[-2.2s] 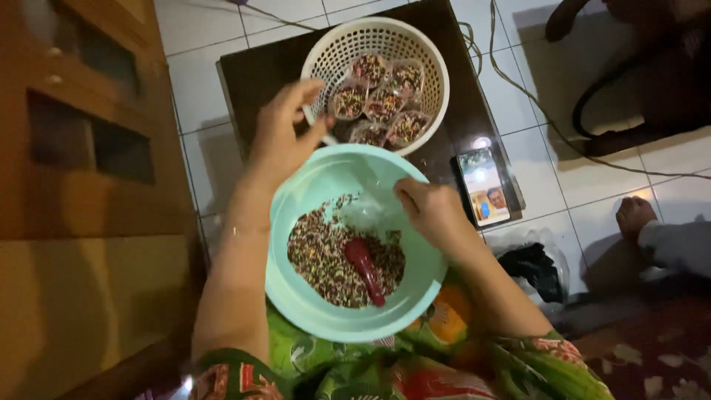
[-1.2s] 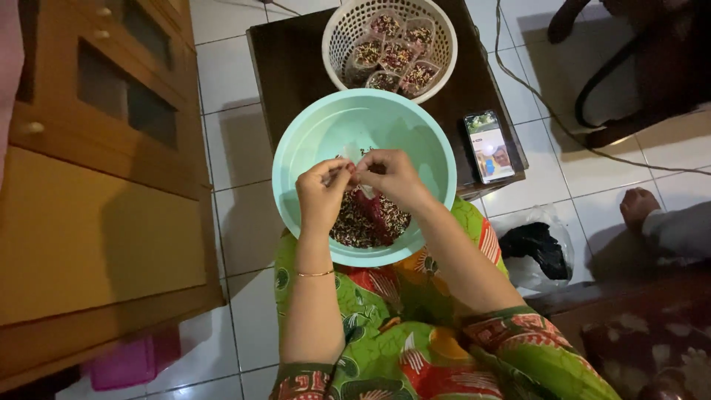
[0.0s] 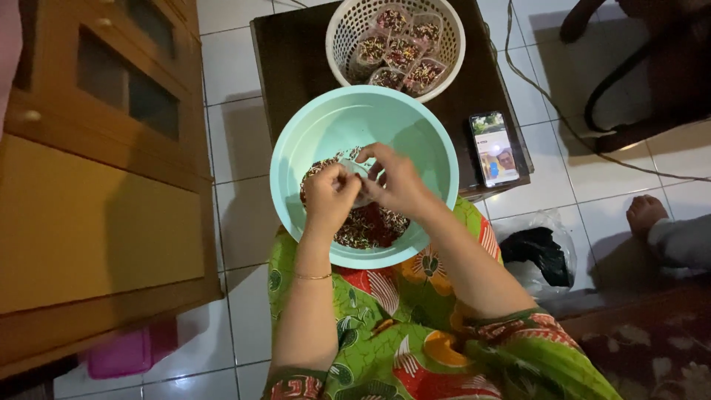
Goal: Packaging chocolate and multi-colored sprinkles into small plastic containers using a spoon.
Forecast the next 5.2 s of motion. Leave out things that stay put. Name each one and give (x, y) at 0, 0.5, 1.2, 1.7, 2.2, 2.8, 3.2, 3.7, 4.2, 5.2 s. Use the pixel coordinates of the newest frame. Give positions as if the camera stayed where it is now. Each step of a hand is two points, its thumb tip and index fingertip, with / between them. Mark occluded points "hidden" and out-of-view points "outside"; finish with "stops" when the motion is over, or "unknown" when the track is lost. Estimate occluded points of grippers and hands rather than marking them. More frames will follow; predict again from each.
small clear plastic bag: (357, 182) (349, 172) (356, 172) (313, 173) (324, 172) (318, 175) (313, 171) (315, 174) (321, 176) (334, 178)
red plastic spoon: (375, 220) (375, 220) (375, 220) (367, 196) (379, 174) (384, 171) (377, 157) (366, 165) (367, 186) (356, 156)
left hand: (354, 176)/(353, 186) (341, 176)/(339, 173) (366, 185)/(368, 144) (338, 161)/(305, 135) (344, 177)/(319, 141) (336, 181)/(305, 136) (333, 176)/(293, 131) (332, 179)/(294, 133) (336, 184)/(304, 135) (342, 192)/(324, 135)
right hand: (359, 181)/(359, 157) (360, 180)/(357, 181) (357, 174)/(351, 167) (364, 225)/(361, 213) (378, 213)/(385, 206) (394, 203)/(394, 205) (405, 172)/(399, 168) (394, 171)/(388, 171) (378, 186)/(374, 175) (387, 158)/(378, 158)

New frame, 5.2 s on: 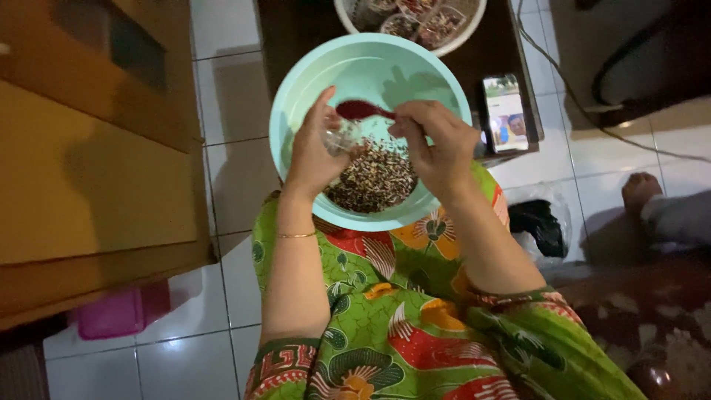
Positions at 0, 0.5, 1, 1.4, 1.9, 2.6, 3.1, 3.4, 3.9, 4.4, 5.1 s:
small clear plastic bag: (340, 137) (333, 131) (333, 129) (327, 129) (345, 140) (328, 158) (310, 171) (320, 161) (331, 120) stops
red plastic spoon: (367, 110) (385, 134) (378, 146) (392, 128) (394, 104) (387, 130) (380, 140) (382, 150) (386, 110) (390, 140) (361, 99)
left hand: (348, 152)/(331, 87) (343, 144)/(322, 86) (348, 141)/(327, 86) (342, 141)/(323, 87) (363, 153)/(341, 97) (348, 171)/(321, 129) (324, 191)/(291, 135) (336, 176)/(311, 136) (350, 121)/(322, 77) (355, 139)/(330, 83) (354, 139)/(322, 80)
right hand: (402, 112)/(393, 111) (394, 119)/(387, 116) (372, 149)/(368, 146) (392, 122)/(387, 122) (400, 125)/(393, 123) (417, 134)/(399, 146) (393, 142)/(384, 157) (382, 168)/(383, 173) (394, 128)/(388, 129) (393, 132)/(389, 137) (391, 105)/(382, 101)

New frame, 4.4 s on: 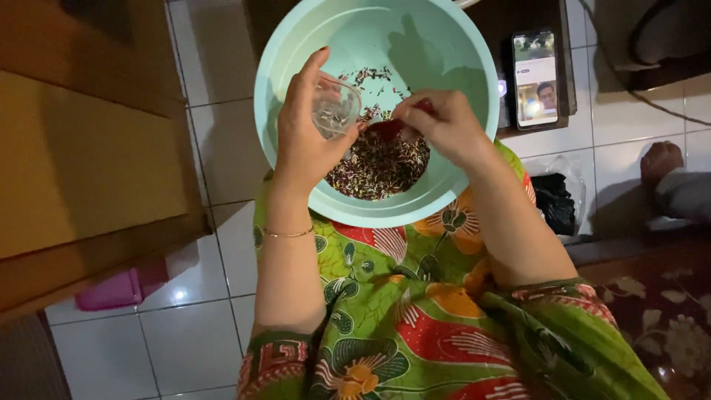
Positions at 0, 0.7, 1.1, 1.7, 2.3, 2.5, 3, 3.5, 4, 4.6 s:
small clear plastic bag: (334, 108) (329, 105) (319, 104) (327, 108) (309, 100) (306, 99) (289, 93) (294, 93) (300, 95) (332, 109)
red plastic spoon: (398, 123) (370, 86) (372, 115) (409, 100) (385, 68) (380, 71) (340, 89) (363, 124) (363, 100) (408, 121)
left hand: (357, 123)/(326, 55) (355, 122)/(316, 48) (346, 111)/(302, 52) (346, 124)/(310, 50) (331, 102)/(284, 43) (332, 103)/(281, 44) (314, 95)/(259, 39) (321, 97)/(264, 38) (328, 102)/(272, 40) (348, 127)/(316, 48)
right hand: (401, 112)/(397, 116) (405, 94)/(393, 87) (383, 109)/(378, 106) (449, 75)/(438, 76) (404, 69)/(394, 64) (390, 70)/(383, 65) (353, 83)/(345, 82) (385, 119)/(372, 116) (379, 92)/(372, 92) (436, 102)/(426, 102)

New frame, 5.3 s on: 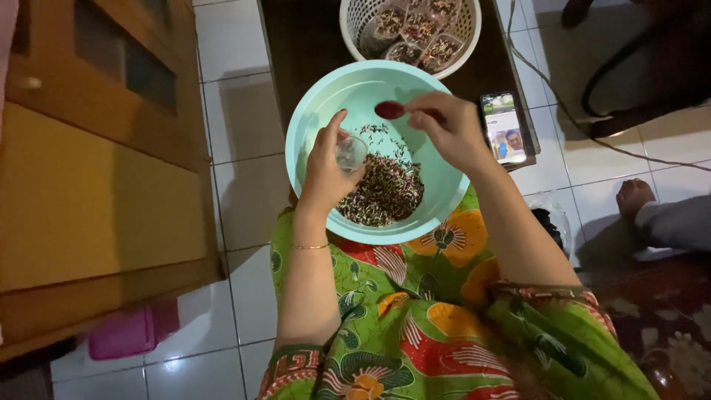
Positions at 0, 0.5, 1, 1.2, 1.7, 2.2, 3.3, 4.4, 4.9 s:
red plastic spoon: (398, 110) (393, 142) (398, 166) (406, 156) (393, 130) (391, 117) (406, 132) (405, 136) (393, 152)
left hand: (361, 167)/(344, 108) (363, 166)/(346, 112) (362, 167)/(345, 112) (363, 169)/(346, 113) (365, 170)/(348, 111) (355, 156)/(329, 102) (360, 165)/(340, 107) stops
right hand: (411, 112)/(405, 106) (399, 141)/(395, 139) (412, 162)/(405, 160) (430, 141)/(423, 142) (417, 124)/(409, 119) (400, 119)/(398, 113) (434, 111)/(425, 115) (411, 130)/(405, 129) (400, 141)/(395, 142)

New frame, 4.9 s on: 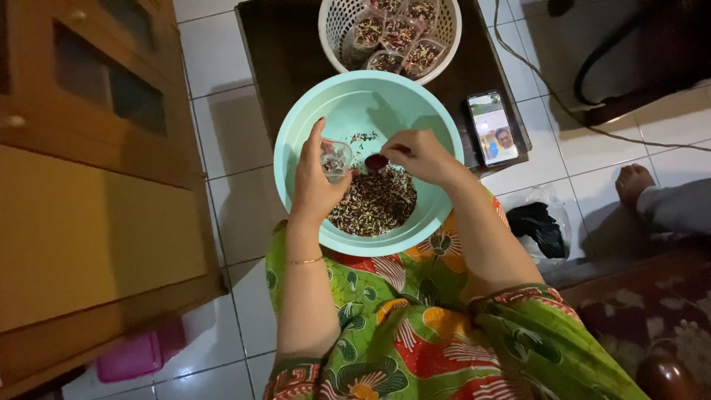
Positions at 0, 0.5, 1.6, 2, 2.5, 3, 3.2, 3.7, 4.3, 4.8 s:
red plastic spoon: (381, 160) (384, 164) (385, 124) (370, 135) (378, 173) (392, 139) (382, 132) (395, 139) (389, 176) (395, 142)
right hand: (386, 149)/(382, 149) (397, 145)/(391, 147) (396, 128)/(389, 125) (382, 140)/(377, 133) (386, 160)/(381, 163) (424, 117)/(413, 120) (422, 113)/(410, 114) (403, 131)/(399, 132) (390, 162)/(386, 168) (429, 115)/(418, 121)

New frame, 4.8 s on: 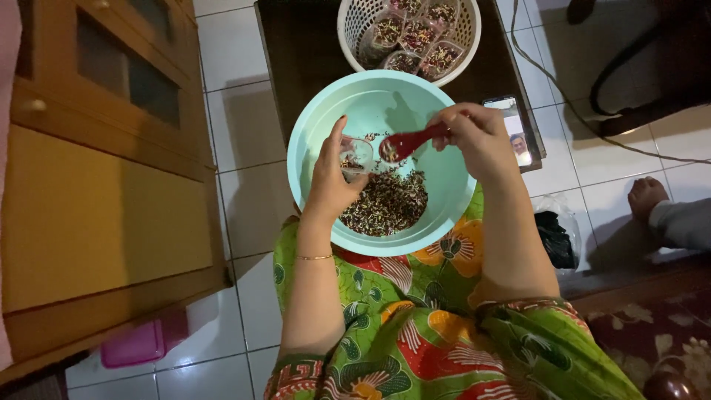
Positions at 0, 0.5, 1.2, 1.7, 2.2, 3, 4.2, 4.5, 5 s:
red plastic spoon: (411, 141) (407, 126) (397, 169) (400, 128) (394, 129) (403, 159) (408, 168) (399, 172) (383, 136)
right hand: (447, 116)/(435, 121) (425, 118)/(416, 123) (410, 150)/(402, 155) (441, 116)/(431, 116) (406, 135)/(400, 132) (423, 138)/(417, 144) (410, 152)/(410, 154) (412, 148)/(406, 159) (411, 136)/(403, 135)

